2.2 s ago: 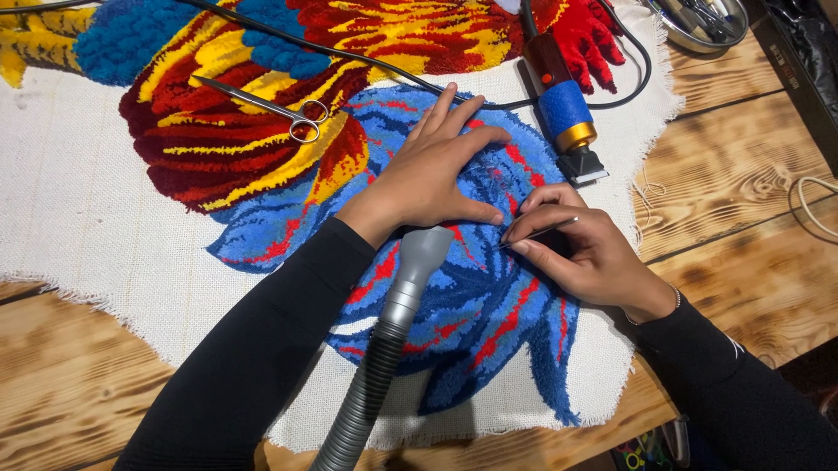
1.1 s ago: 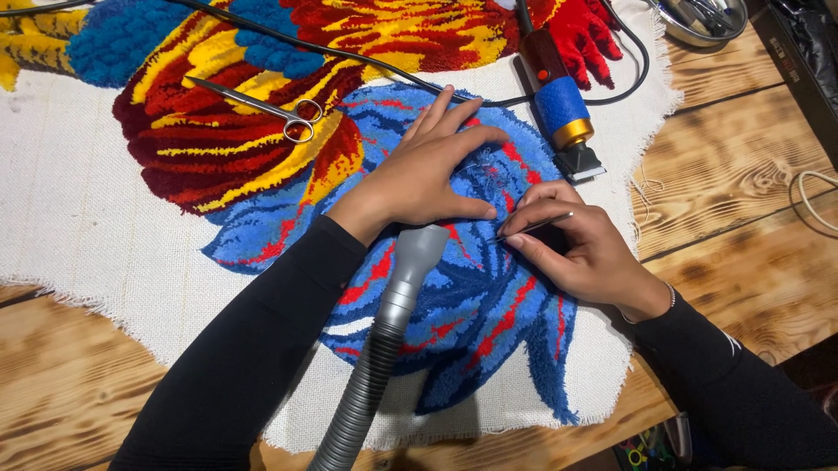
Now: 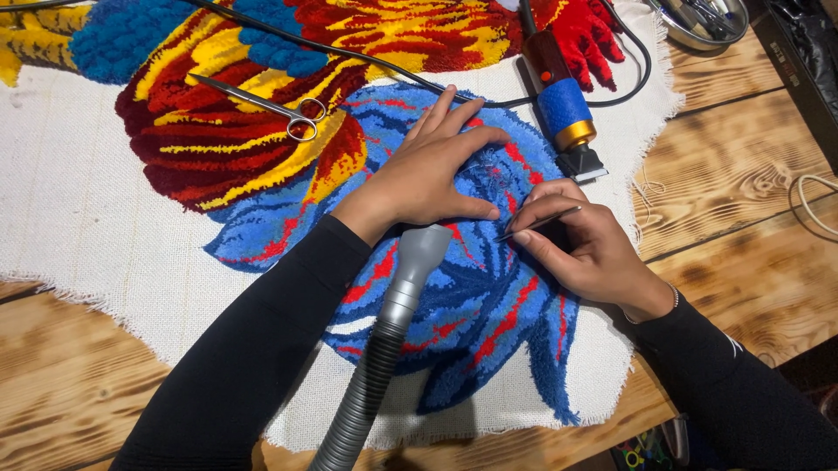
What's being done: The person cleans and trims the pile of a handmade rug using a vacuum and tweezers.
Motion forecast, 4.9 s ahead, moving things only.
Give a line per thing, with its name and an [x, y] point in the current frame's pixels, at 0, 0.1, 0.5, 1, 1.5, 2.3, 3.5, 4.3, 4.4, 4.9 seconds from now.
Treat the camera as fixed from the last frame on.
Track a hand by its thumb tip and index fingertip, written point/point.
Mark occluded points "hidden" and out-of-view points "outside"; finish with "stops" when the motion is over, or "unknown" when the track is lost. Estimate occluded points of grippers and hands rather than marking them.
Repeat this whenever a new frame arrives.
metal tweezers: [541, 222] [539, 226] [539, 225] [542, 217] [539, 224] [542, 222] [582, 188] stops
left hand: [495, 225]/[507, 140] [493, 222]/[507, 139] [494, 223]/[507, 139] [493, 223]/[507, 140] [494, 223]/[507, 139] [491, 222]/[507, 138] [483, 195]/[493, 137] [477, 243]/[486, 97] [471, 206]/[457, 66] [480, 207]/[459, 66]
right hand: [519, 242]/[516, 232] [516, 248]/[511, 236] [518, 246]/[511, 234] [526, 237]/[520, 227] [519, 245]/[512, 234] [519, 244]/[513, 232] [556, 196]/[561, 182] stops

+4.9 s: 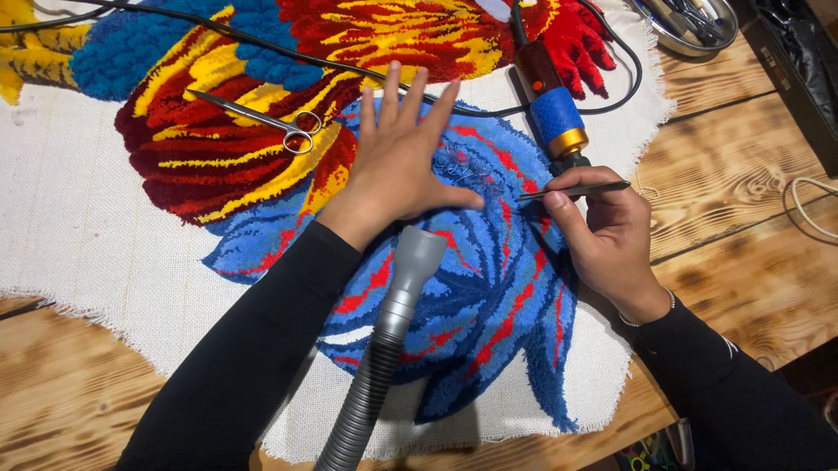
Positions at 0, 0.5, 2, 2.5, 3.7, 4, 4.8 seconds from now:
metal tweezers: [574, 191] [575, 192] [531, 257] [540, 241] [533, 252] stops
left hand: [477, 213]/[453, 77] [469, 212]/[451, 83] [483, 256]/[496, 127] stops
right hand: [551, 198]/[555, 182] [552, 200]/[555, 184] [513, 282]/[508, 274] [522, 265]/[519, 258] [514, 278]/[510, 270] stops

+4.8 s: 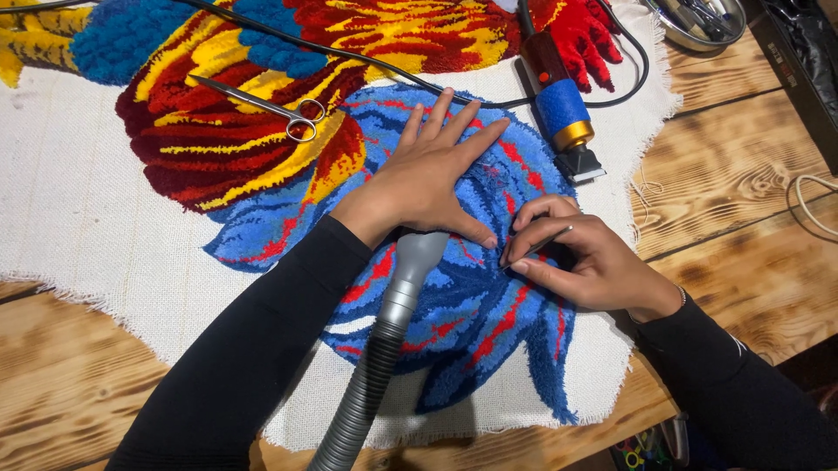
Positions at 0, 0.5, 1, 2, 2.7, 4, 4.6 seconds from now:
metal tweezers: [537, 247] [539, 246] [542, 243] [553, 230] [537, 247] stops
right hand: [518, 272]/[513, 264] [520, 272]/[516, 264] [521, 269]/[518, 263] [536, 250]/[534, 244] [520, 275]/[517, 265] stops

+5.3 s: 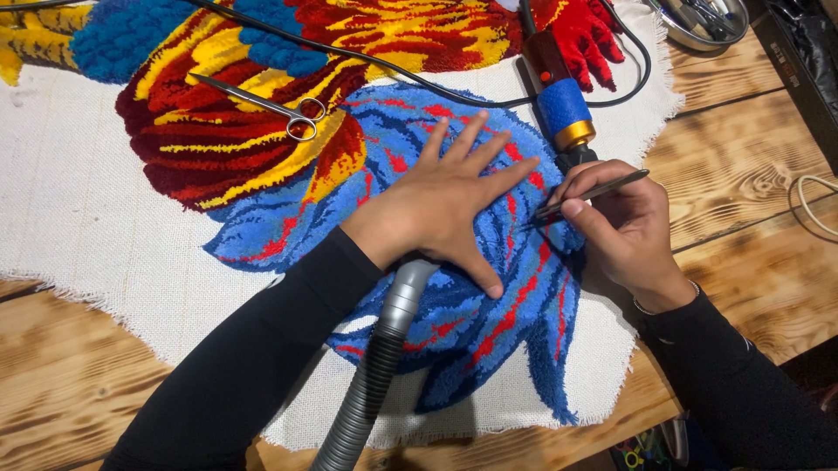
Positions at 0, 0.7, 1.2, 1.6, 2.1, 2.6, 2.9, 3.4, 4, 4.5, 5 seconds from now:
metal tweezers: [589, 195] [602, 185] [570, 214] [536, 250] [543, 239] [537, 247] [550, 233] [538, 244] [539, 246] [571, 217] [539, 243]
left hand: [488, 300]/[534, 160] [493, 227]/[497, 103] [486, 232]/[498, 111] [488, 245]/[499, 121] stops
right hand: [566, 206]/[572, 194] [575, 195]/[582, 182] [548, 232]/[549, 217] [516, 272]/[514, 264] [524, 262]/[522, 258] [516, 272]/[514, 263] [531, 255]/[527, 249] [518, 271]/[518, 261] [519, 274]/[514, 263] [553, 233]/[550, 223] [522, 269]/[517, 261]

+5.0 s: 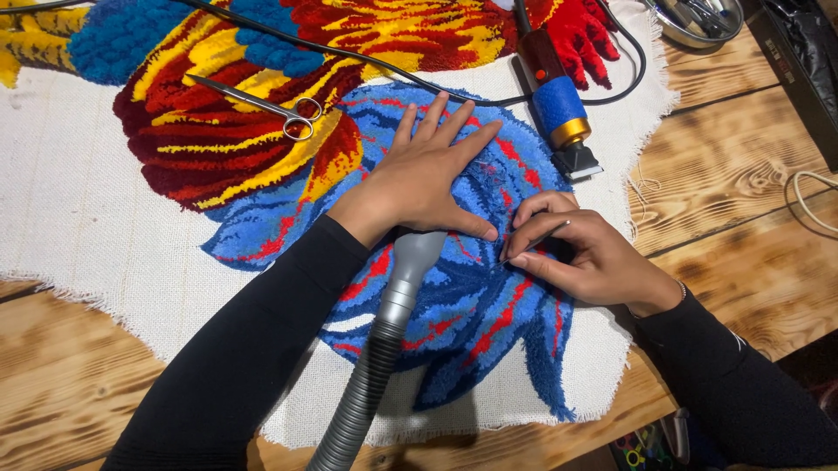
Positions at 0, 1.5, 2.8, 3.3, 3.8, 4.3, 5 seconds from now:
metal tweezers: [536, 242] [551, 225] [533, 243] [547, 224] [616, 176] stops
left hand: [486, 243]/[497, 121] [485, 243]/[496, 120] [485, 242]/[496, 121] [483, 229]/[497, 124] [489, 241]/[479, 233] [478, 196]/[476, 89] [500, 264]/[539, 167]
right hand: [519, 267]/[513, 260] [534, 245]/[532, 238] [514, 270]/[511, 259] [525, 244]/[523, 233] [585, 177]/[594, 170] [581, 181]/[592, 166] [584, 178]/[592, 163]

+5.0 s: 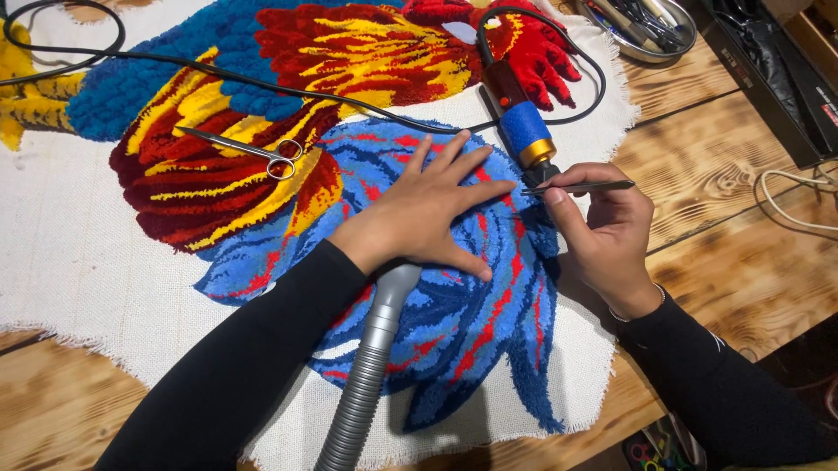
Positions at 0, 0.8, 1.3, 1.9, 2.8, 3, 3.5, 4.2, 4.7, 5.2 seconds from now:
metal tweezers: [583, 187] [578, 190] [573, 191] [572, 190] [568, 190] [565, 188] [566, 187] [522, 235] [539, 214] [495, 258]
gray vacuum hose with nozzle: [371, 356] [371, 356] [371, 356] [371, 356] [397, 421] [413, 405] [426, 420] [365, 367] [365, 368] [383, 366]
left hand: [483, 278]/[512, 185] [465, 203]/[470, 165] [464, 233]/[476, 169] [450, 255]/[421, 201] [498, 425]/[458, 346] [469, 294]/[423, 183] [478, 425]/[462, 354] [422, 298]/[419, 230] [421, 321]/[391, 227] [298, 251]/[248, 186]
right hand: [552, 192]/[558, 178] [548, 196]/[555, 181] [544, 198]/[551, 180] [545, 197]/[552, 180] [540, 196]/[547, 180] [538, 197]/[544, 181] [539, 196]/[545, 180] [499, 254]/[496, 239] [513, 230]/[515, 209] [465, 274]/[457, 257]

